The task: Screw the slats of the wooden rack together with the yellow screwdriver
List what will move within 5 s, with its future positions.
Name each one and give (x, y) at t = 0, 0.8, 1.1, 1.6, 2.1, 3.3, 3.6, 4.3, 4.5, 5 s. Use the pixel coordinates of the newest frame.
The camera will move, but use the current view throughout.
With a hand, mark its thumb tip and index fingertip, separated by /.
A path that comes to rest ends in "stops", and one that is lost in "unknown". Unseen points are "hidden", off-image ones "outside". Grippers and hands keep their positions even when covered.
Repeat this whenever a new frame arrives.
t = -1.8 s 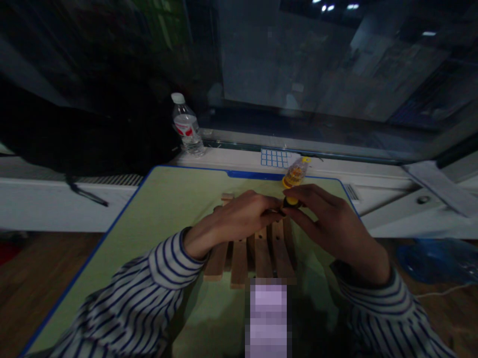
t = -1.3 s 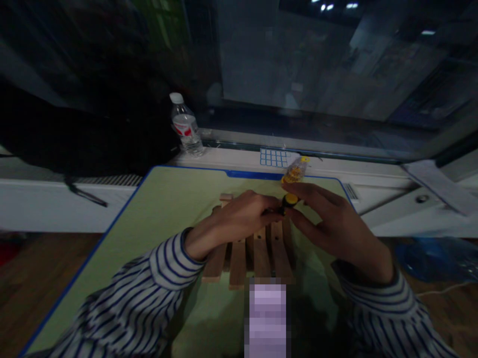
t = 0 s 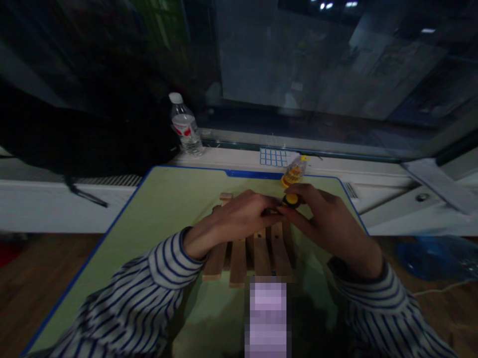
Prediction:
right hand: (284, 213)/(287, 198) (286, 213)/(278, 195) (284, 213)/(282, 197) (292, 215)/(280, 197) (289, 212)/(282, 197) (288, 215)/(283, 188) (290, 214)/(281, 198) (286, 215)/(282, 202) (286, 215)/(283, 200) (289, 212)/(280, 192)

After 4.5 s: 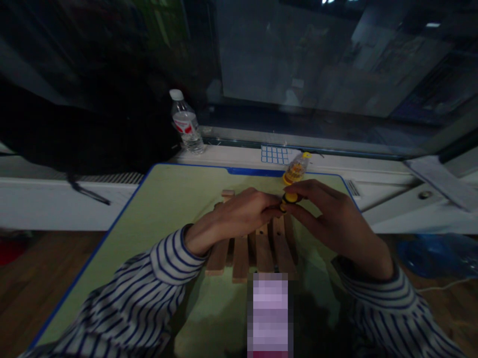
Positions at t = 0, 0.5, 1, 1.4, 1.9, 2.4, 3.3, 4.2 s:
right hand: (289, 210)/(285, 196) (292, 207)/(283, 188) (290, 205)/(287, 188) (287, 206)/(288, 190) (287, 205)/(289, 186) (292, 206)/(283, 191) stops

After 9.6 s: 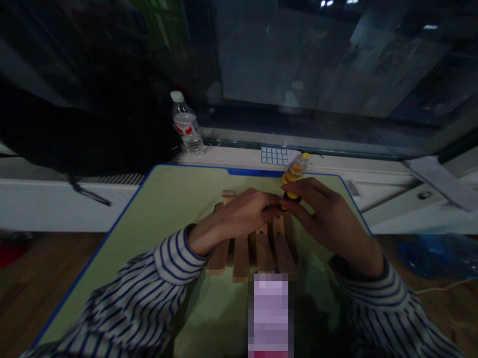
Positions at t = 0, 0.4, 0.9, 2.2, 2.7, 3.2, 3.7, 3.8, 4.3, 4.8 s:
left hand: (279, 212)/(288, 215) (282, 211)/(282, 212) (281, 211)/(284, 215) (274, 197)/(278, 198) (273, 199)/(286, 204) (273, 201)/(287, 203) (272, 201)/(284, 204) (273, 201)/(285, 204) (279, 199)/(280, 206) (280, 199)/(277, 206)
right hand: (287, 205)/(281, 191) (287, 206)/(282, 187) (291, 205)/(281, 188) (297, 209)/(280, 186) (298, 209)/(283, 191) (294, 209)/(286, 192) stops

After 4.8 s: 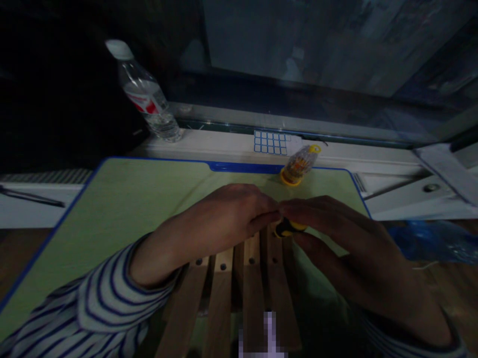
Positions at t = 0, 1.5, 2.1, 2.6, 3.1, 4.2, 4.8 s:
yellow and black screwdriver: (288, 228) (287, 226) (288, 226) (293, 230) (292, 229) (294, 233) (297, 236)
left hand: (279, 216)/(274, 222) (279, 215)/(275, 223) (277, 216)/(277, 221) (274, 234)/(280, 231) (283, 234)/(278, 231) stops
right hand: (300, 245)/(282, 216) (294, 242)/(281, 218) (292, 244)/(285, 221) (311, 240)/(293, 215) (307, 239)/(289, 217) (294, 250)/(289, 229) (307, 249)/(286, 227)

